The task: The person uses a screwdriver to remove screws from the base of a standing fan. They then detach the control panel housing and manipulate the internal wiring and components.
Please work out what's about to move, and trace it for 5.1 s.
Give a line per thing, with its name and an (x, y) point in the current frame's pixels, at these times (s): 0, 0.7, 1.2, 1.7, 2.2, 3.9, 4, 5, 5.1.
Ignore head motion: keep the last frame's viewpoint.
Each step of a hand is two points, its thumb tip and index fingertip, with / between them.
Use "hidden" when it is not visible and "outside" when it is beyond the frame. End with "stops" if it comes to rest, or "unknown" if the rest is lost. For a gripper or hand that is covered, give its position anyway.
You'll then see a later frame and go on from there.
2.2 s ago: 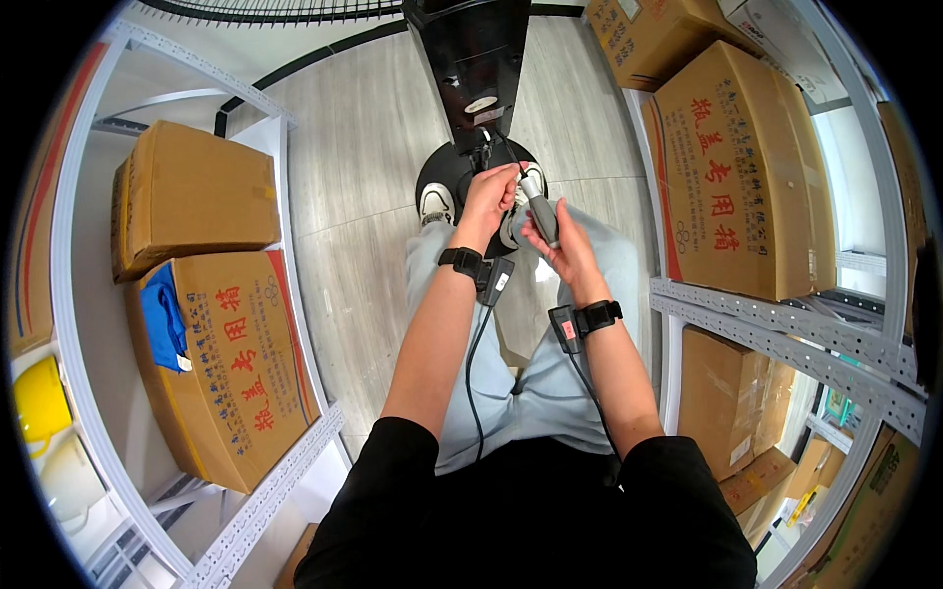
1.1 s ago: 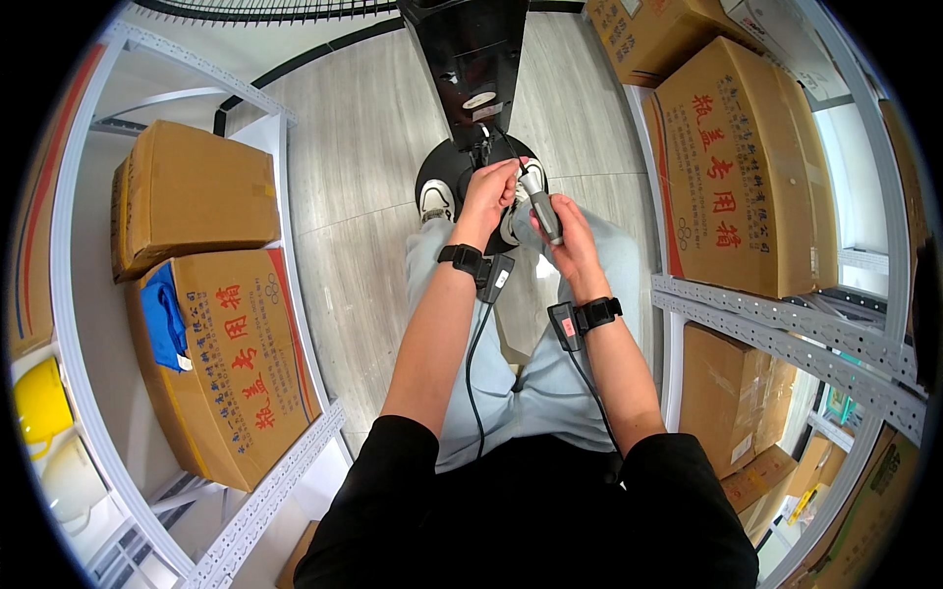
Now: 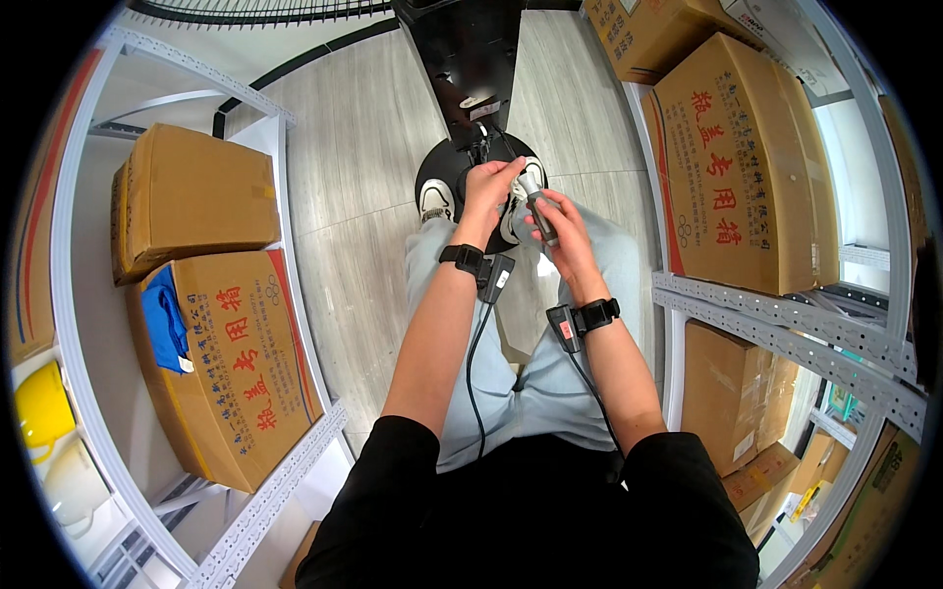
grey-handled screwdriver: (533, 193) (533, 194) (533, 193) (534, 192) (535, 193) (502, 248) (502, 249) (481, 270) (497, 276)
bunch of small silver screws: hidden hidden hidden hidden hidden (495, 204) (495, 204) (502, 229) (517, 240)
left hand: (522, 159)/(520, 171) (519, 158)/(524, 167) (520, 160)/(527, 168) (521, 160)/(527, 167) (504, 160)/(514, 157) (473, 171)/(505, 181) (474, 172)/(506, 182) (491, 226)/(512, 209) (507, 245)/(530, 222)
right hand: (545, 199)/(539, 193) (549, 196)/(537, 190) (549, 198)/(540, 189) (544, 200)/(539, 191) (537, 203)/(537, 195) (508, 267)/(513, 246) (506, 269)/(512, 247) (531, 257)/(535, 231) (569, 235)/(550, 219)

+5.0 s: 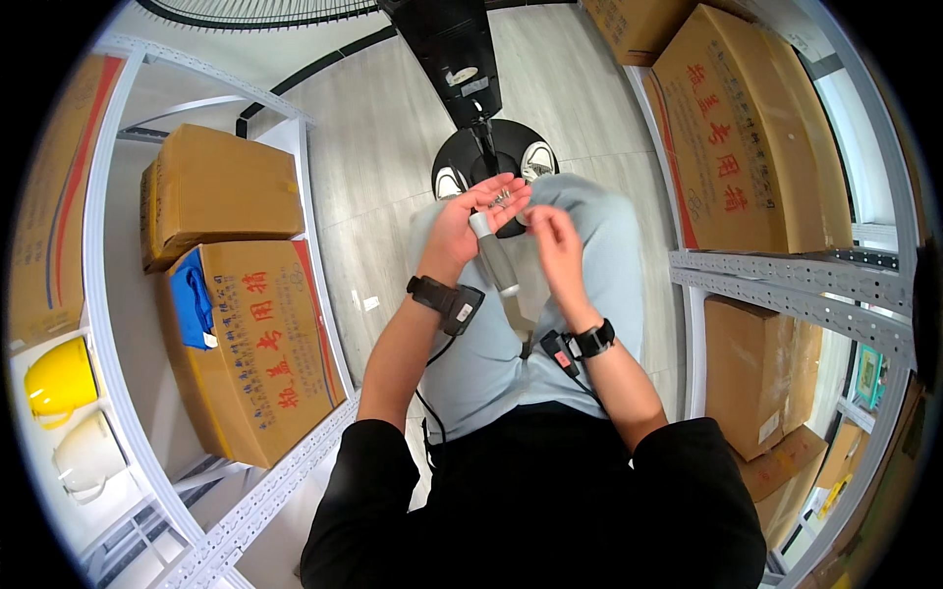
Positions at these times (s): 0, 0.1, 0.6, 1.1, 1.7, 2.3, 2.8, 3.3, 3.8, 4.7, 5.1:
grey-handled screwdriver: (483, 234) (498, 238) (494, 225) (526, 244) (525, 244) (486, 219) (482, 217) (484, 218) (475, 223) (478, 223) (483, 217)
bunch of small silver screws: (501, 196) (515, 204) (514, 188) (539, 204) (538, 203) (552, 208) hidden hidden hidden hidden (800, 199)
left hand: (490, 192)/(509, 178) (505, 208)/(527, 187) (509, 199)/(531, 181) (533, 219)/(552, 188) (534, 228)/(554, 179) (478, 193)/(486, 170) (473, 192)/(481, 171) (476, 193)/(483, 173) (470, 198)/(476, 178) (472, 198)/(477, 178) (478, 193)/(483, 173)
right hand: (530, 220)/(533, 197) (566, 199)/(549, 187) (549, 182)/(522, 169) (556, 181)/(532, 168) (548, 180)/(526, 167) (559, 182)/(555, 190) (673, 155)/(668, 166) (793, 179)/(778, 184) (801, 184)/(801, 194) (803, 185)/(803, 191) (827, 212)/(823, 209)

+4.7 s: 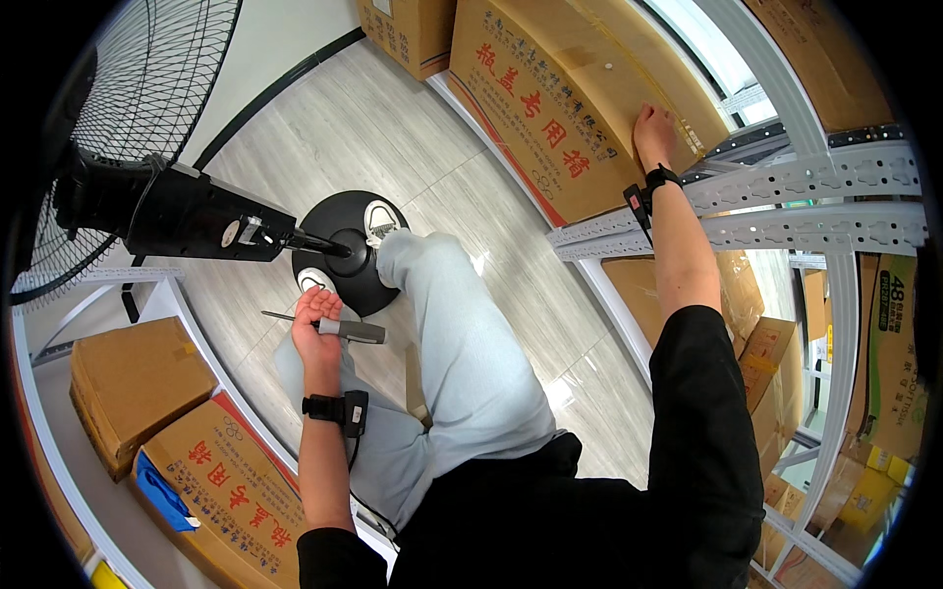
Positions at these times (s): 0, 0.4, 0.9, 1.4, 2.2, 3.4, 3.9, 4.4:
grey-handled screwdriver: (334, 328) (335, 322) (349, 315) (370, 267) stops
left hand: (317, 310)/(314, 286) (319, 304)/(317, 280) (327, 289)/(325, 268) (173, 254)/(198, 216) (187, 214)/(210, 188) (181, 240)/(212, 188) (186, 232)/(217, 189) (191, 212)/(216, 178)
right hand: (647, 105)/(651, 110) (685, 120)/(680, 117) (353, 340)/(346, 305) (360, 284)/(358, 278) stops

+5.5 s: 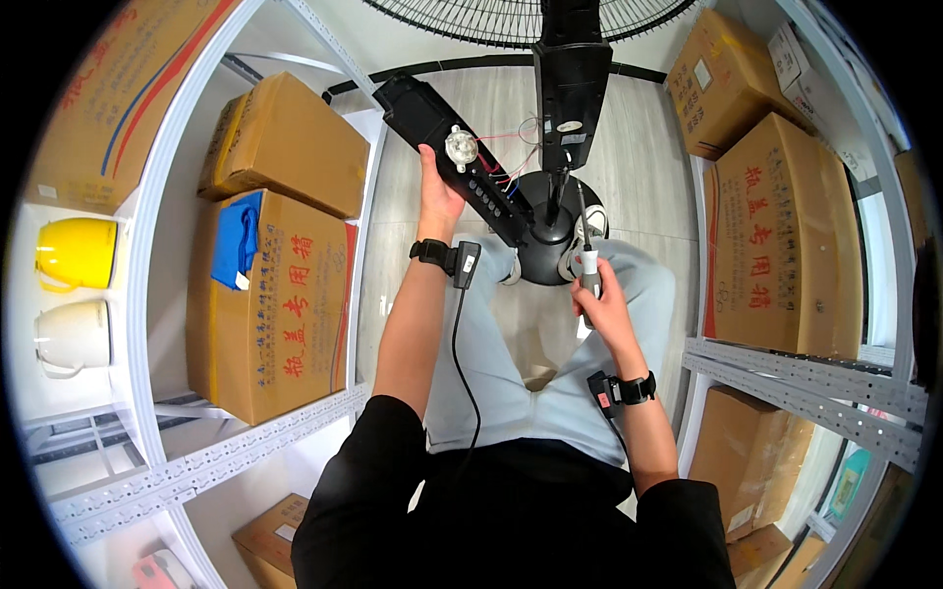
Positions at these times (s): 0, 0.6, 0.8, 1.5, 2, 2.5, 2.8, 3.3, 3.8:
grey-handled screwdriver: (589, 265) (592, 258) (589, 237) (566, 240) (581, 242) (553, 225) (543, 224) stops
black fan control panel housing: (454, 159) (442, 198) (443, 201) (478, 204) (502, 191) (490, 189) (492, 188) (495, 188) (501, 187)
left hand: (416, 144)/(446, 131) (390, 193)/(425, 169) (391, 197)/(425, 172) (425, 176)/(460, 167) (496, 179)/(514, 172) (484, 193)/(482, 179) (490, 197)/(485, 177) (497, 202)/(493, 178) (504, 200)/(502, 175)
right hand: (575, 288)/(578, 262) (580, 280)/(588, 250) (576, 256)/(585, 229) (554, 253)/(561, 230) (582, 266)/(585, 235) (570, 245)/(574, 221) (557, 241)/(564, 218) (559, 247)/(562, 223) (557, 234)/(565, 212)

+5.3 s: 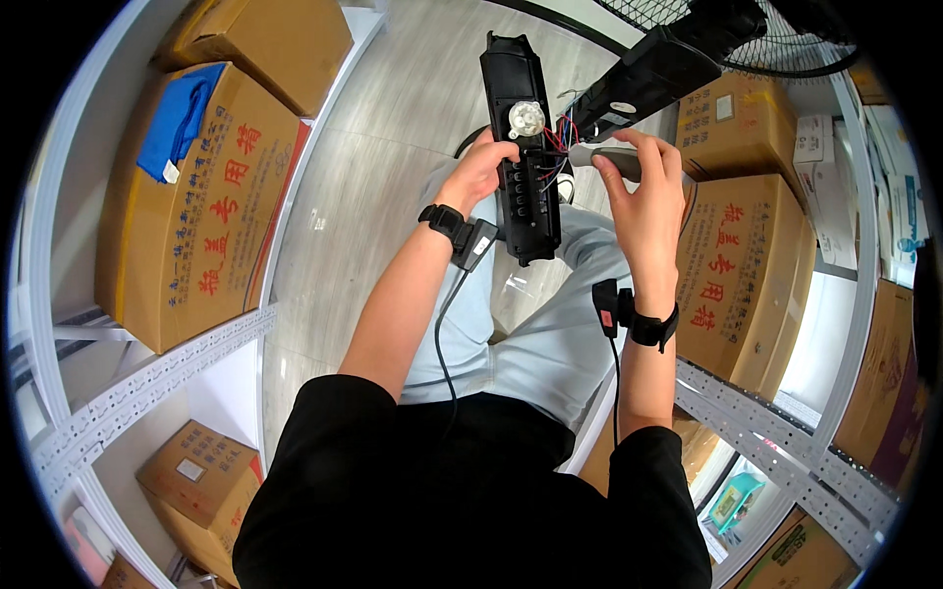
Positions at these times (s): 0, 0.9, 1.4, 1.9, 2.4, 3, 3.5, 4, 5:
grey-handled screwdriver: (588, 156) (586, 149) (586, 152) (581, 152) (580, 149) (580, 149) (610, 148) (589, 123) (588, 142)
left hand: (518, 156)/(534, 129) (519, 155)/(534, 133) (519, 155)/(534, 134) (519, 155)/(533, 135) (515, 153)/(531, 133) (515, 153)/(532, 135) (522, 146)/(530, 131) (521, 127)/(520, 112) (507, 115)/(521, 108)
right hand: (601, 151)/(624, 140) (610, 146)/(629, 133) (610, 150)/(629, 136) (595, 152)/(626, 136) (604, 152)/(635, 132) (599, 150)/(621, 130) (641, 155)/(663, 149) (611, 140)/(632, 135) (617, 159)/(636, 155)

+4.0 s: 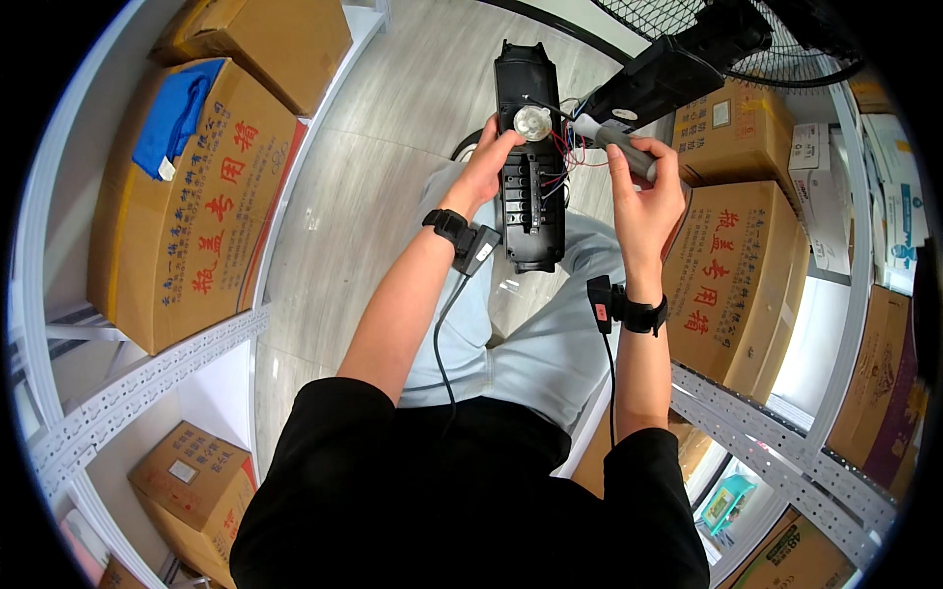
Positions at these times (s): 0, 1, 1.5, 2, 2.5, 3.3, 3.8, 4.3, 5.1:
grey-handled screwdriver: (594, 131) (592, 149) (615, 158) (596, 241) (567, 246) (560, 242) (603, 267) (585, 266) (584, 253)
black fan control panel housing: (529, 156) (526, 163) (527, 164) (520, 169) (517, 174) (519, 160) (508, 144) stops
left hand: (522, 132)/(521, 117) (509, 119)/(522, 113) (510, 119)/(516, 116) (499, 118)/(505, 117) (489, 98)/(491, 102) (488, 124)/(522, 134) (466, 112)/(511, 120) (513, 145)/(495, 114) (516, 146)/(504, 120)
right hand: (614, 149)/(636, 144) (620, 167)/(639, 164) (652, 179)/(660, 179) (573, 246)/(571, 229) (542, 248)/(547, 222) (536, 238)/(547, 211) (596, 281)/(605, 258) (602, 291)/(612, 269) (603, 277)/(610, 258)

